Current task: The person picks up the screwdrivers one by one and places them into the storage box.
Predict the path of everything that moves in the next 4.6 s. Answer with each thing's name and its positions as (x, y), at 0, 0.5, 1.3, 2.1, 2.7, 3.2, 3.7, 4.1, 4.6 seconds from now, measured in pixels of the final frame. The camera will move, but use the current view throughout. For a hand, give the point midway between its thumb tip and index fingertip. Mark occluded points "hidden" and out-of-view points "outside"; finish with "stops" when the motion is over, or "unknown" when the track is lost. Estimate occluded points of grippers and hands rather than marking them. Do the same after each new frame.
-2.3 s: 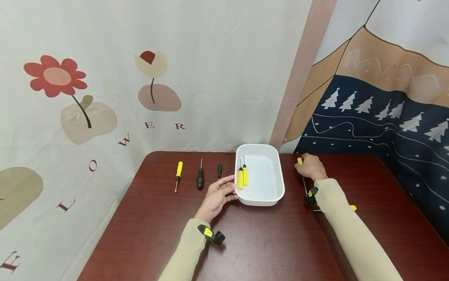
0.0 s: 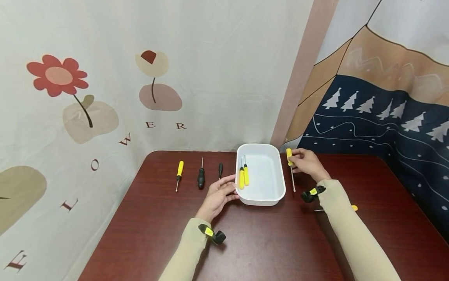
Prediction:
long-shaft yellow screwdriver: (291, 169) (286, 166) (272, 165) (265, 166) (261, 167) (257, 169) (254, 170) (252, 170) (250, 170)
right hand: (284, 156) (278, 153) (267, 151) (260, 151) (254, 154) (251, 156) (248, 159) (246, 161) (243, 162)

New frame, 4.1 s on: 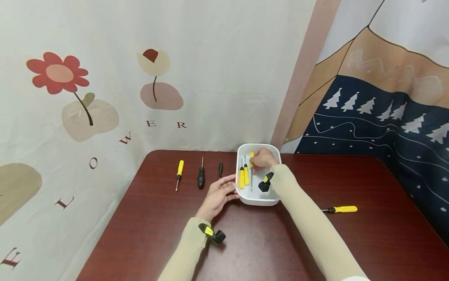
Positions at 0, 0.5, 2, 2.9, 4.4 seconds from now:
right hand: (246, 161) (243, 162) (246, 159) (246, 159) (273, 164)

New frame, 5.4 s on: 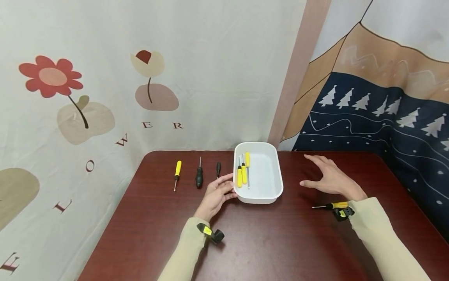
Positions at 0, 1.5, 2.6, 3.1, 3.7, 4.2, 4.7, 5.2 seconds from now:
yellow screwdriver with black collar: (333, 206) (333, 206) (332, 206) (329, 203) (318, 192) (309, 185) (300, 177) (294, 170)
right hand: (297, 171) (319, 205) (328, 208) (323, 205) (314, 195) (303, 185) (293, 176) (288, 169)

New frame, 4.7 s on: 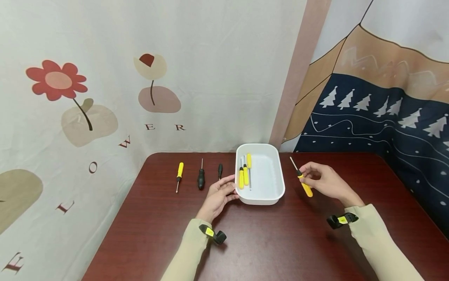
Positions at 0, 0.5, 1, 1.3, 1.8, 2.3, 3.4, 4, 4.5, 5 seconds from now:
yellow screwdriver with black collar: (302, 178) (295, 171) (288, 165) (284, 164) (275, 163) (270, 163) (262, 164) (259, 167) (256, 169) (254, 171)
right hand: (295, 177) (289, 170) (282, 164) (277, 162) (269, 161) (264, 160) (255, 163) (252, 167) (250, 170) (248, 169)

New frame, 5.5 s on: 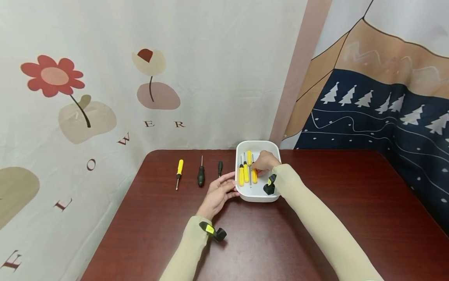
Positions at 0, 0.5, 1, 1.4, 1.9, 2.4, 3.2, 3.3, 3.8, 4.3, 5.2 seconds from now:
left hand: (230, 178) (230, 178) (230, 178) (229, 178) (230, 178) (230, 178) (229, 178) (229, 178) (229, 178) (229, 177) (214, 161)
right hand: (248, 167) (248, 167) (248, 164) (249, 160) (254, 158) (263, 156) (276, 159) (275, 162) (275, 166) stops

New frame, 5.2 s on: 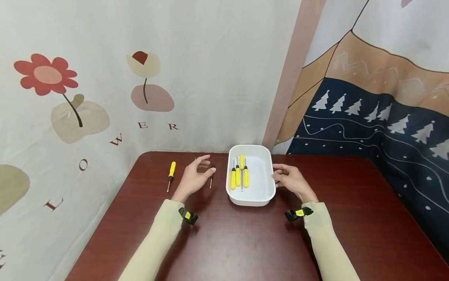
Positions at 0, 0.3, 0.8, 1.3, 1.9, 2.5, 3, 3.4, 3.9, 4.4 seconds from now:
yellow screwdriver with black collar: (170, 176) (170, 176) (170, 176) (170, 176) (171, 176) (170, 176) (170, 176) (172, 177) (176, 176) (181, 175)
left hand: (206, 163) (199, 160) (185, 159) (173, 162) (167, 165) (166, 166) (166, 167) (167, 166) (169, 166) (174, 164)

